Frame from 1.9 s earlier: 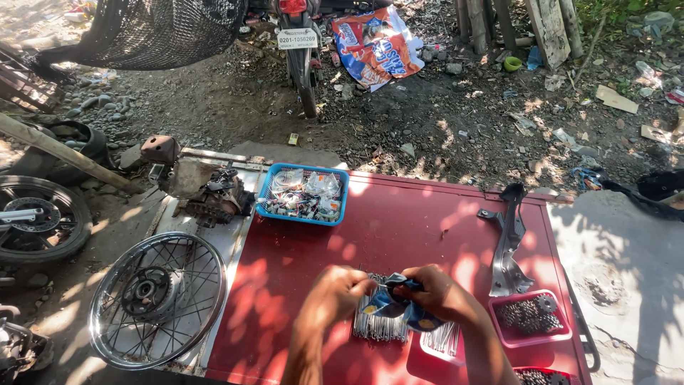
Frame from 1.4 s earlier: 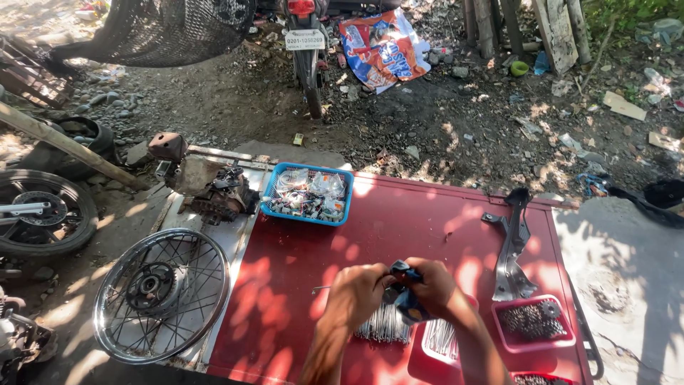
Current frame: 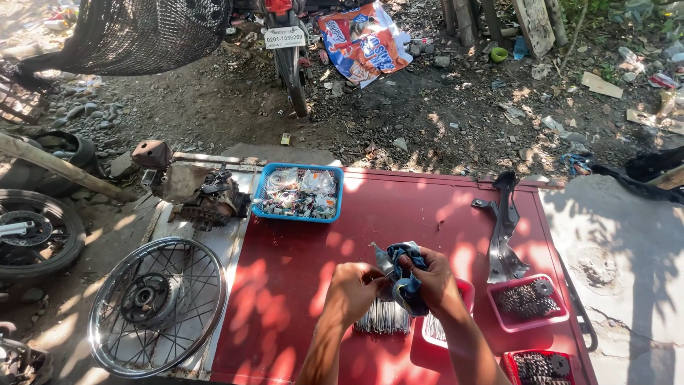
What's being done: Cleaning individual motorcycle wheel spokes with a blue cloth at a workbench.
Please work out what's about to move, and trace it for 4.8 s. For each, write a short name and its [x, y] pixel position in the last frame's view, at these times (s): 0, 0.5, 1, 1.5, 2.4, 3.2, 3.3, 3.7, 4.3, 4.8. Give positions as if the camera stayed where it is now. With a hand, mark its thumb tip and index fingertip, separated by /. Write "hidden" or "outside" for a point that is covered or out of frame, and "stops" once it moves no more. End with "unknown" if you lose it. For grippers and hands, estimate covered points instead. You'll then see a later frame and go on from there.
blue cloth: [403, 275] [397, 279] [426, 273] [436, 271] [458, 338] [467, 312] [465, 317] [477, 316] [473, 350] [438, 361]
metal wheel spoke: [385, 277] [381, 281] [395, 282] [406, 268] [412, 267] [437, 266] [447, 283] [447, 290] [453, 315] [432, 323]
left hand: [380, 282]/[388, 280] [376, 284]/[378, 284] [393, 286]/[386, 287] [412, 271]/[408, 267] [421, 264]/[424, 261] [443, 283]/[448, 273] [454, 289]/[447, 271] [455, 292]/[440, 285] [457, 315]/[453, 311] [438, 332]/[425, 327]
right hand: [401, 260]/[397, 258] [395, 267]/[392, 264] [433, 252]/[426, 250] [453, 250]/[439, 243] [443, 315]/[445, 326] [470, 285]/[458, 300] [468, 292]/[465, 308] [464, 307]/[460, 298] [456, 331]/[456, 331] [436, 345]/[439, 345]

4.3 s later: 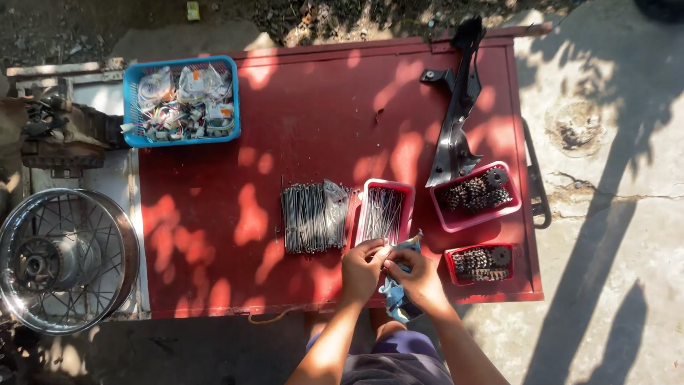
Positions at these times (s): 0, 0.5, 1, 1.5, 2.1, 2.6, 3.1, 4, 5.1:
blue cloth: [401, 284] [387, 262] [364, 248] [349, 266] [344, 259] [346, 253] [382, 212] [312, 224] [340, 231]
metal wheel spoke: [385, 247] [384, 226] hidden hidden hidden hidden hidden hidden hidden
metal wheel spoke: hidden hidden hidden hidden [344, 233] [344, 217] [329, 191] [300, 219] [307, 230]
left hand: [388, 249]/[386, 242] [385, 242]/[375, 233] [359, 250]/[364, 248] [334, 238]/[337, 238] [337, 232]/[342, 232] [338, 225]/[339, 225] [323, 211]/[334, 210] [304, 227]/[320, 228] [286, 240]/[290, 243]
right hand: [385, 266]/[387, 263] [386, 248]/[392, 245] [360, 241]/[371, 230] [342, 245]/[346, 251] [332, 241]/[344, 235] [337, 234]/[340, 232] [360, 201]/[360, 202] [316, 203]/[308, 197] [325, 244]/[343, 183]

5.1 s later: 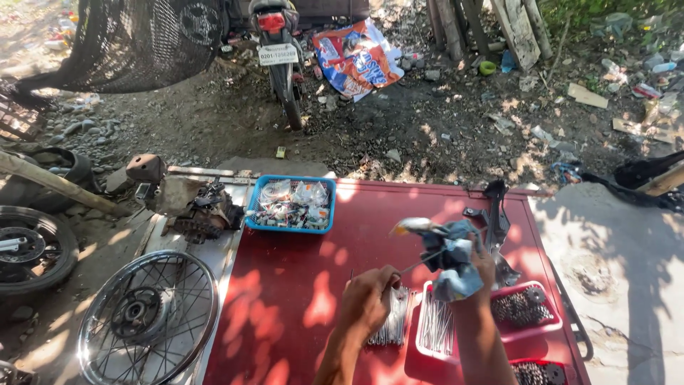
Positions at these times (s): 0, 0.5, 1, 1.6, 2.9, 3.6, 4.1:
blue cloth: [449, 257] [466, 260] [442, 266] [405, 276] [438, 264] [409, 279] [406, 278]
metal wheel spoke: [419, 264] [429, 262] [420, 259] [402, 266] [411, 268] [397, 281] [396, 271]
left hand: [396, 278]/[397, 282] [395, 279]/[397, 284] [387, 280]/[391, 282] [408, 275]/[413, 276] [391, 276]/[388, 293] [399, 282]/[393, 282] [404, 275]/[399, 293]
right hand: [445, 258]/[447, 231] [425, 274]/[425, 255] [411, 276]/[425, 253] [413, 253]/[401, 252] [447, 245]/[439, 249] [410, 259]/[406, 261] [411, 261]/[405, 267]

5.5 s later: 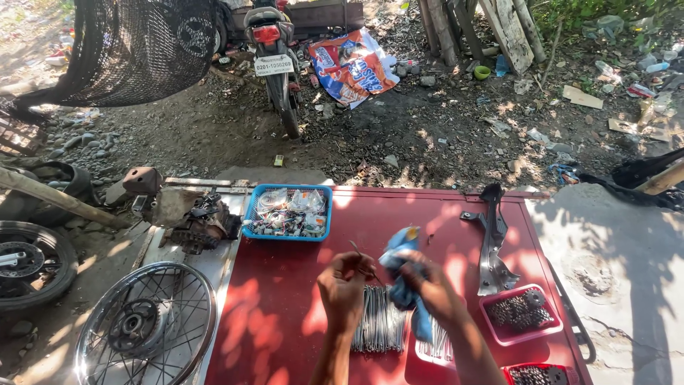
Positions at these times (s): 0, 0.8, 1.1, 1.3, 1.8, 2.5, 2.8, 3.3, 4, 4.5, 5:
blue cloth: [406, 276] [393, 290] [396, 289] [390, 293] [412, 288] [378, 305] [407, 287] [371, 316] [379, 324] [356, 321] [371, 328]
metal wheel spoke: [367, 264] [344, 256] [345, 256] [348, 258] [358, 258] [346, 246] [343, 274] [355, 238] [351, 234] [341, 295] [336, 239]
left hand: [367, 267]/[368, 259] [334, 251]/[332, 247] [338, 253]/[336, 247] [339, 259]/[335, 253] [336, 261]/[343, 257] [368, 264]/[363, 247] [378, 269]/[378, 258] [368, 259]/[365, 249] [356, 267]/[361, 260] [340, 271]/[359, 303] [237, 278]/[212, 336]
right hand: [405, 267]/[389, 260] [394, 264]/[395, 275] [390, 263]/[389, 264] [390, 262]/[392, 279] [408, 279]/[404, 268] [370, 271]/[373, 288] [400, 253]/[390, 267] [365, 281]/[359, 290] [363, 286]/[364, 304] [361, 275]/[350, 282] [372, 288]/[355, 289]

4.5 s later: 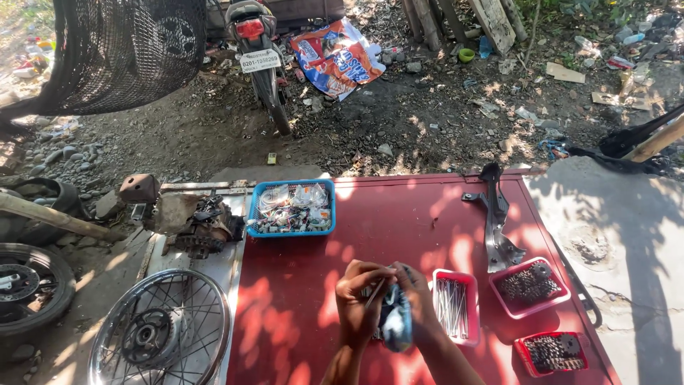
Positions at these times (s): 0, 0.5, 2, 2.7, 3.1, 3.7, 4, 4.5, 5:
blue cloth: [394, 317] [410, 323] [440, 321] [440, 284] [438, 296] [428, 297] [460, 281] [431, 295] [408, 307]
metal wheel spoke: [375, 292] [365, 236] [398, 235] [410, 257] [438, 234] [426, 272] [464, 257] [445, 257] [428, 261]
left hand: [370, 267]/[393, 299] [266, 284]/[249, 345] [412, 265]/[422, 261] [403, 261]/[415, 259] [428, 272]/[431, 301] [423, 275]/[428, 281] [433, 308]/[435, 310] [407, 304]/[414, 305] [390, 297]/[395, 297]
right hand: [395, 270]/[383, 278] [407, 282]/[388, 285] [422, 285]/[421, 301] [441, 261]/[430, 258] [436, 270]/[423, 265] [426, 276]/[418, 263] [462, 276]/[449, 258] [444, 261]/[431, 271] [411, 273]/[396, 276]

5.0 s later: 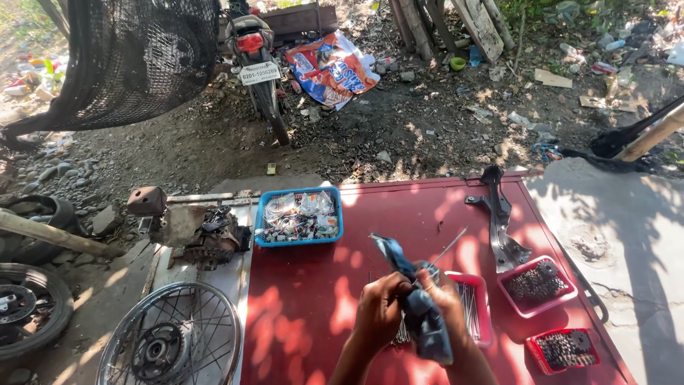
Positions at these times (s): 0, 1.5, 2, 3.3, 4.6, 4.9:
blue cloth: [420, 305] [491, 285] [500, 308] [469, 377] [439, 375] [430, 373]
metal wheel spoke: [438, 258] [445, 253] [478, 272] [446, 335] hidden hidden
left hand: [405, 295]/[410, 295] [425, 258]/[432, 270] [469, 248]/[465, 272] [447, 341]/[444, 346] [409, 358]/[398, 350] [406, 351]/[399, 348]
right hand: [422, 271]/[406, 275] [487, 261]/[475, 252] [482, 279]/[484, 271] [455, 351]/[453, 347] [425, 353]/[420, 344] [415, 352]/[412, 341]

